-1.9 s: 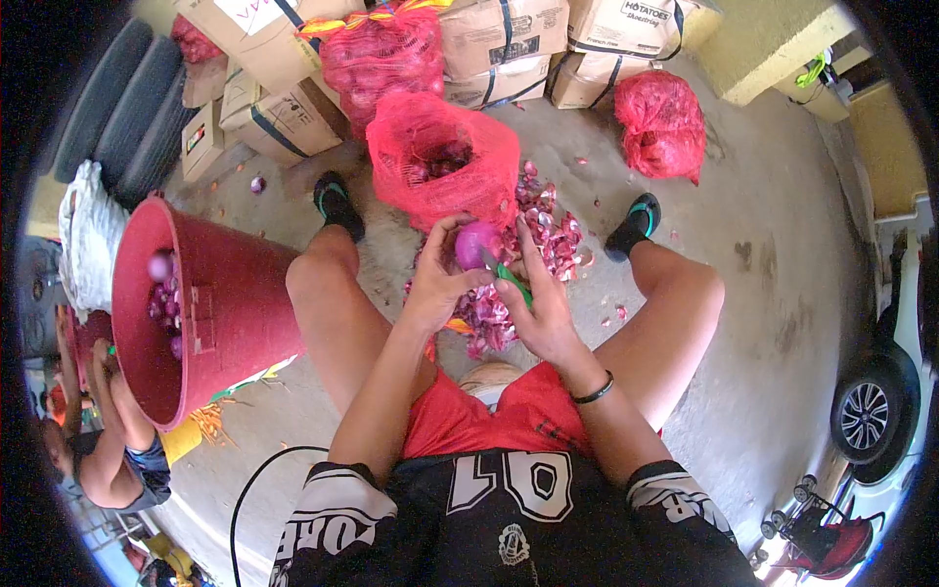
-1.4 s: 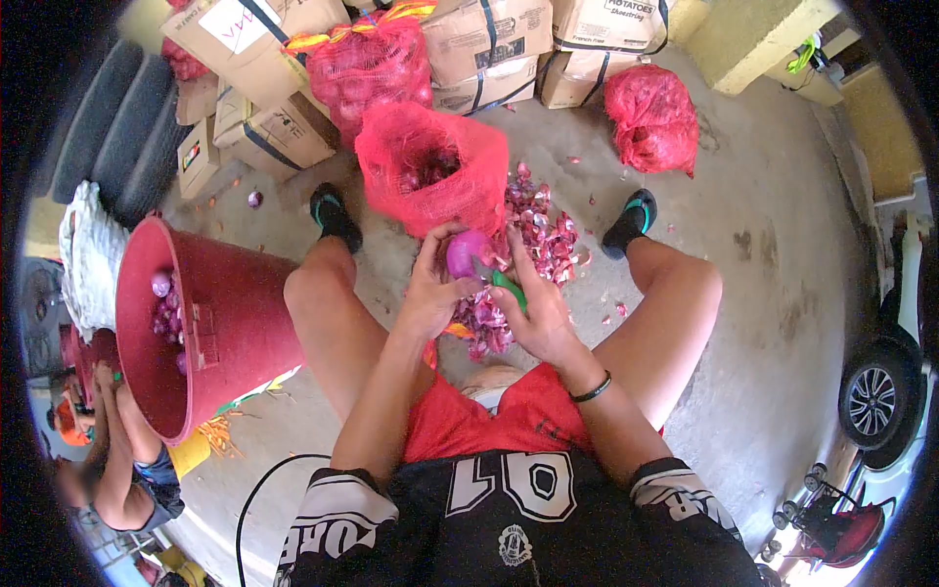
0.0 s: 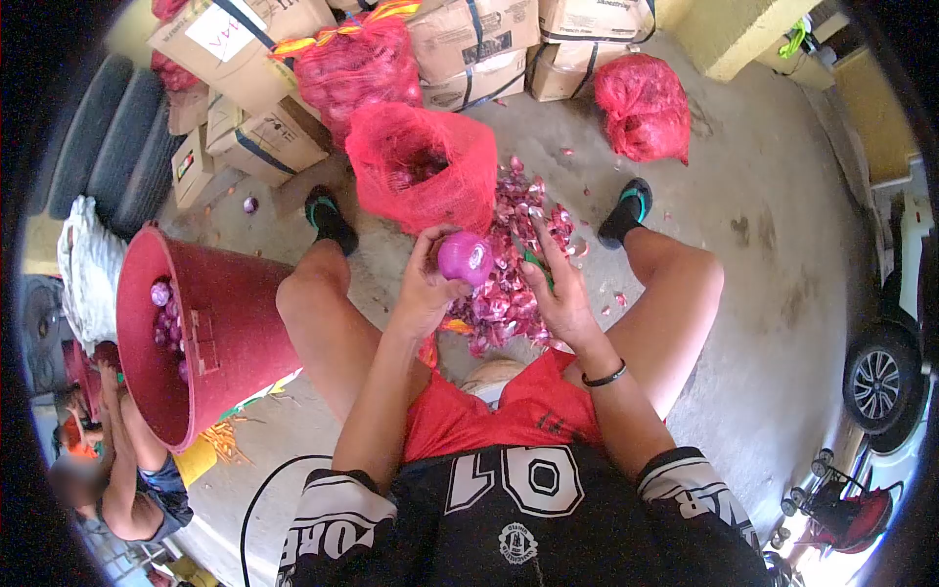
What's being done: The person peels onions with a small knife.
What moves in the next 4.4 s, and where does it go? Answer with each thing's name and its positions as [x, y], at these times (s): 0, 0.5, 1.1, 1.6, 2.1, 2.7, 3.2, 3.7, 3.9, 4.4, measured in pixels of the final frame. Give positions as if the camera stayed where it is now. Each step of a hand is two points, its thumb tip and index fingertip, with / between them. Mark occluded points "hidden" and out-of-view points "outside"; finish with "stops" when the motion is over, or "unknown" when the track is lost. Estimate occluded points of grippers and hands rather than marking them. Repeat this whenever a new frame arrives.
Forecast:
small knife with green handle: [533, 260] [506, 268] [541, 235] [539, 227] [484, 279] [488, 278] [491, 280] [506, 280] [490, 288] [522, 281]
peeled red onion: [465, 258] [135, 279] hidden hidden hidden hidden hidden hidden hidden hidden
red onion: hidden hidden hidden hidden [441, 252] [449, 261] [452, 265] [456, 264] stops
left hand: [471, 287]/[450, 230] [227, 199]/[249, 167] [414, 175]/[410, 170] [408, 162]/[404, 146] [449, 278]/[430, 225] [462, 289]/[444, 240] [455, 280]/[448, 246] [443, 273]/[450, 239] [448, 278]/[449, 242] [439, 280]/[445, 242]
right hand: [527, 272]/[540, 227] [503, 275]/[508, 244] [532, 236]/[541, 211] [530, 230]/[536, 210] [484, 291]/[489, 241] [482, 291]/[484, 240] [487, 290]/[482, 248] [503, 294]/[500, 251] [493, 297]/[489, 249] [523, 262]/[507, 237]

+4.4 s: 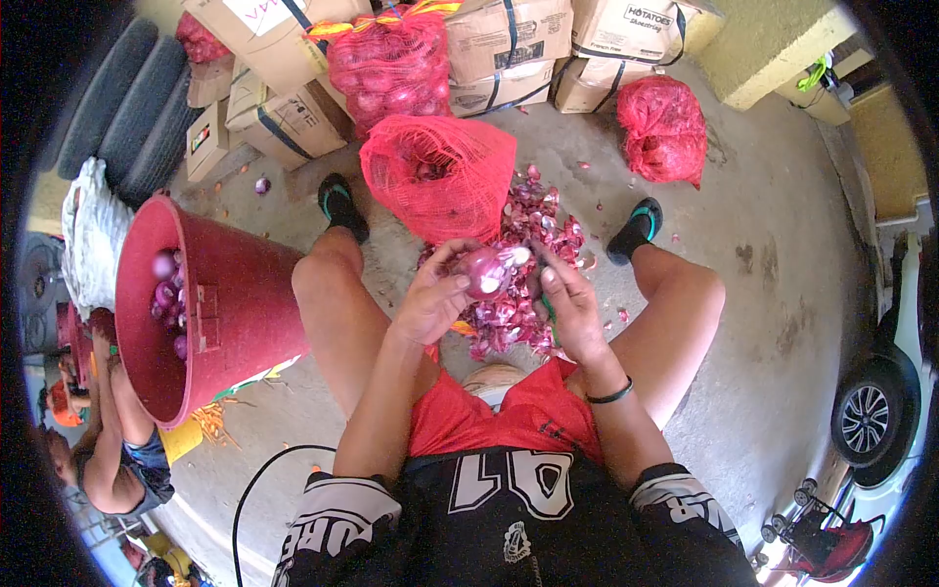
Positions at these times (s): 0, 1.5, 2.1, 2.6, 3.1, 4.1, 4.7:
small knife with green handle: [544, 288] [514, 281] [531, 287] [558, 284] [531, 299] [506, 281] [508, 275]
red onion: [486, 271] [471, 260] [485, 264] [477, 272] [484, 269] [470, 256] [479, 260]
left hand: [464, 279]/[472, 242] [479, 275]/[466, 238] [480, 281]/[469, 237] [463, 273]/[470, 241] [480, 275]/[472, 240] [475, 261]/[465, 242] [478, 264]/[469, 243]
right hand: [547, 269]/[533, 244] [508, 292]/[515, 246] [528, 276]/[517, 248] [547, 269]/[533, 240] [528, 281]/[508, 256] [502, 292]/[513, 243] [510, 289]/[509, 249]

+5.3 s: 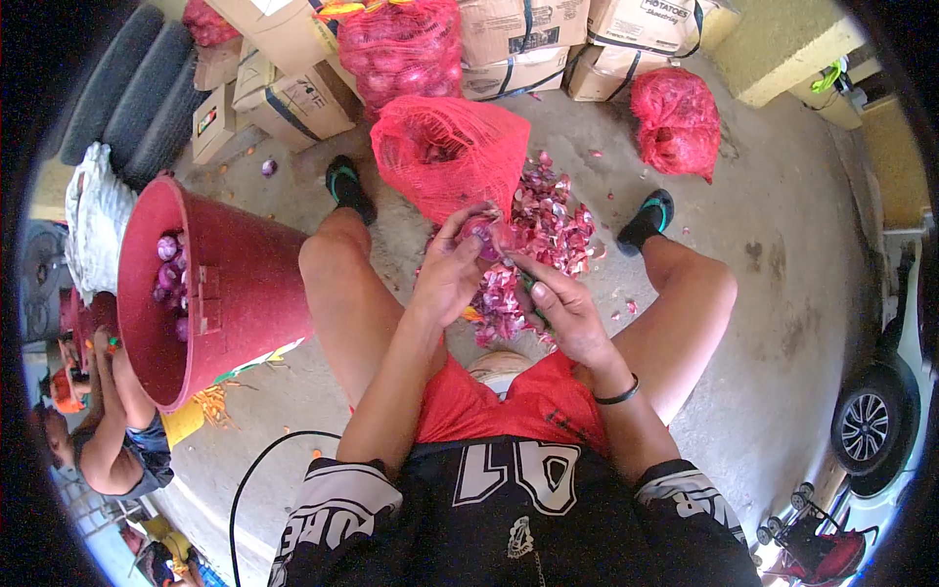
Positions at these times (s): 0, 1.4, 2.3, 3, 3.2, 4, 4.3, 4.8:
small knife with green handle: [525, 283] [572, 238] [548, 246] [529, 268] [532, 264] [561, 241] [564, 242] [526, 253]
red onion: [486, 238] [488, 231] [491, 247] [488, 243] [492, 241] [505, 258] [492, 244] [492, 236]
left hand: [476, 239]/[479, 206] [476, 234]/[479, 208] [483, 251]/[487, 219] [488, 253]/[478, 220] [494, 254]/[480, 219] [485, 257]/[497, 223] [476, 251]/[482, 217] [485, 245]/[477, 213]
right hand: [539, 280]/[519, 249] [570, 245]/[579, 216] [549, 256]/[557, 217] [528, 280]/[532, 232] [529, 277]/[533, 231] [562, 248]/[558, 223] [562, 251]/[563, 224] [527, 265]/[529, 227]

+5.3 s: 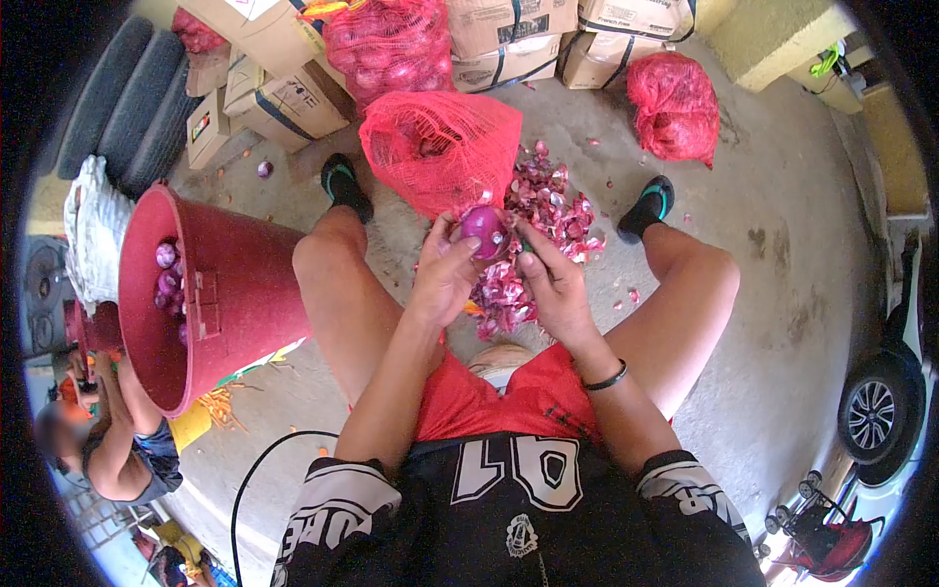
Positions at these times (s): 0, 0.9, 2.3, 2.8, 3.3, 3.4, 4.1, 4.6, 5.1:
small knife with green handle: [525, 247] [568, 224] [513, 248] [570, 221] [510, 260] [510, 259] [539, 222] [524, 254] [514, 258]
left hand: [473, 236]/[472, 203] [494, 262]/[487, 223] [491, 250]/[472, 224] [478, 241]/[473, 214] [473, 237]/[460, 216] [475, 238]/[460, 216] [479, 239]/[470, 216] [474, 241]/[465, 215] [491, 251]/[472, 215]
right hand: [520, 259]/[517, 226] [561, 234]/[570, 201] [515, 264]/[512, 225] [558, 232]/[559, 207] [509, 273]/[516, 225] [509, 272]/[515, 224] [545, 241]/[540, 206] [523, 264]/[519, 227] [516, 274]/[519, 228]

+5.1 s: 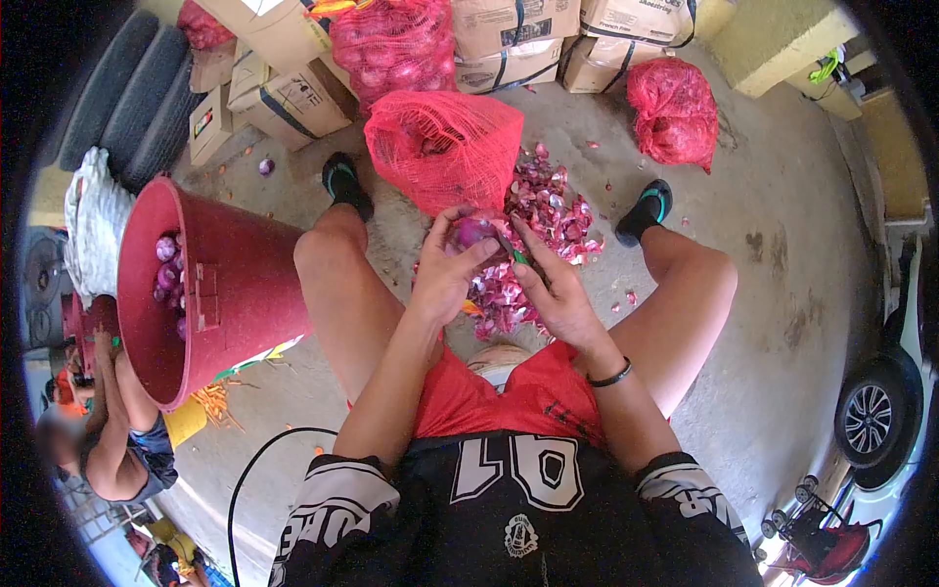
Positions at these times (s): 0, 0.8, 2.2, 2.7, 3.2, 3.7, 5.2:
small knife with green handle: [515, 252] [524, 252] [536, 242] [536, 245] [513, 253] [518, 260] [530, 240]
left hand: [493, 245]/[474, 211] [498, 246]/[478, 211] [491, 244]/[479, 209] [495, 246]/[476, 214] [492, 247]/[472, 214] [490, 245]/[472, 213] [256, 145]/[277, 129]
right hand: [517, 268]/[520, 223] [523, 262]/[514, 234] [536, 247]/[533, 215] [536, 257]/[544, 216] [519, 270]/[515, 228] [518, 268]/[524, 215] [521, 251]/[524, 221]

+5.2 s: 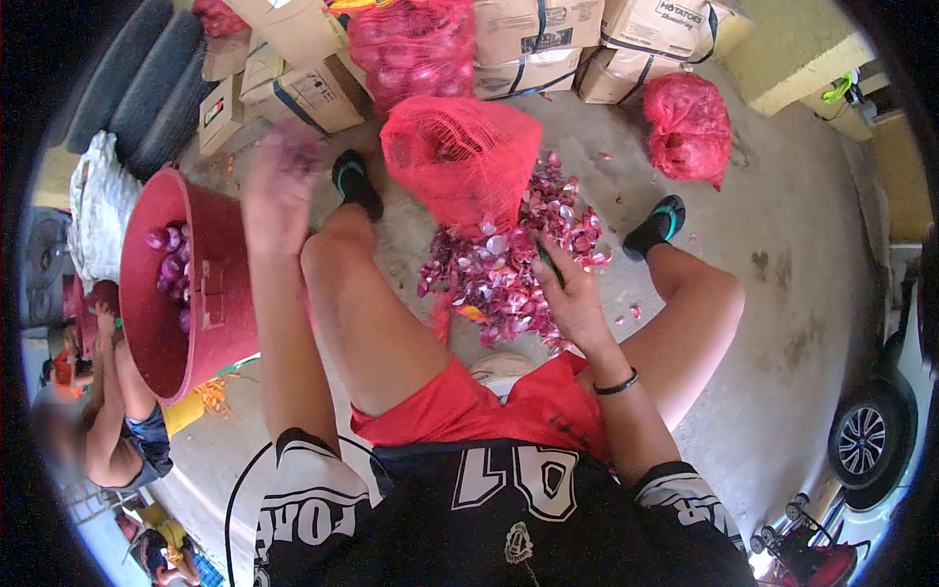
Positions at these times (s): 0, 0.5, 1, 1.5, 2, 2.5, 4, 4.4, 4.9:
small knife with green handle: [544, 257] [537, 275] [537, 267] [540, 246] [519, 272] [523, 276] [548, 274] [569, 261] [517, 271]
red onion with papery skin: hidden hidden hidden [454, 196] [501, 247] [489, 255] [494, 258] [498, 269] [487, 249]
left hand: [270, 145]/[292, 129] [451, 164]/[451, 158] [457, 172]/[457, 162] [459, 199]/[454, 166] [495, 270]/[491, 224] [488, 271]/[488, 232] [492, 273]/[491, 233] [488, 287]/[491, 237] [491, 262]/[478, 228]
right hand: [535, 268]/[539, 237] [525, 279]/[539, 277] [526, 275]/[529, 255] [542, 260]/[539, 229] [516, 287]/[529, 237] [519, 290]/[525, 244] [545, 267]/[532, 245] [563, 244]/[561, 224] [516, 283]/[526, 239]

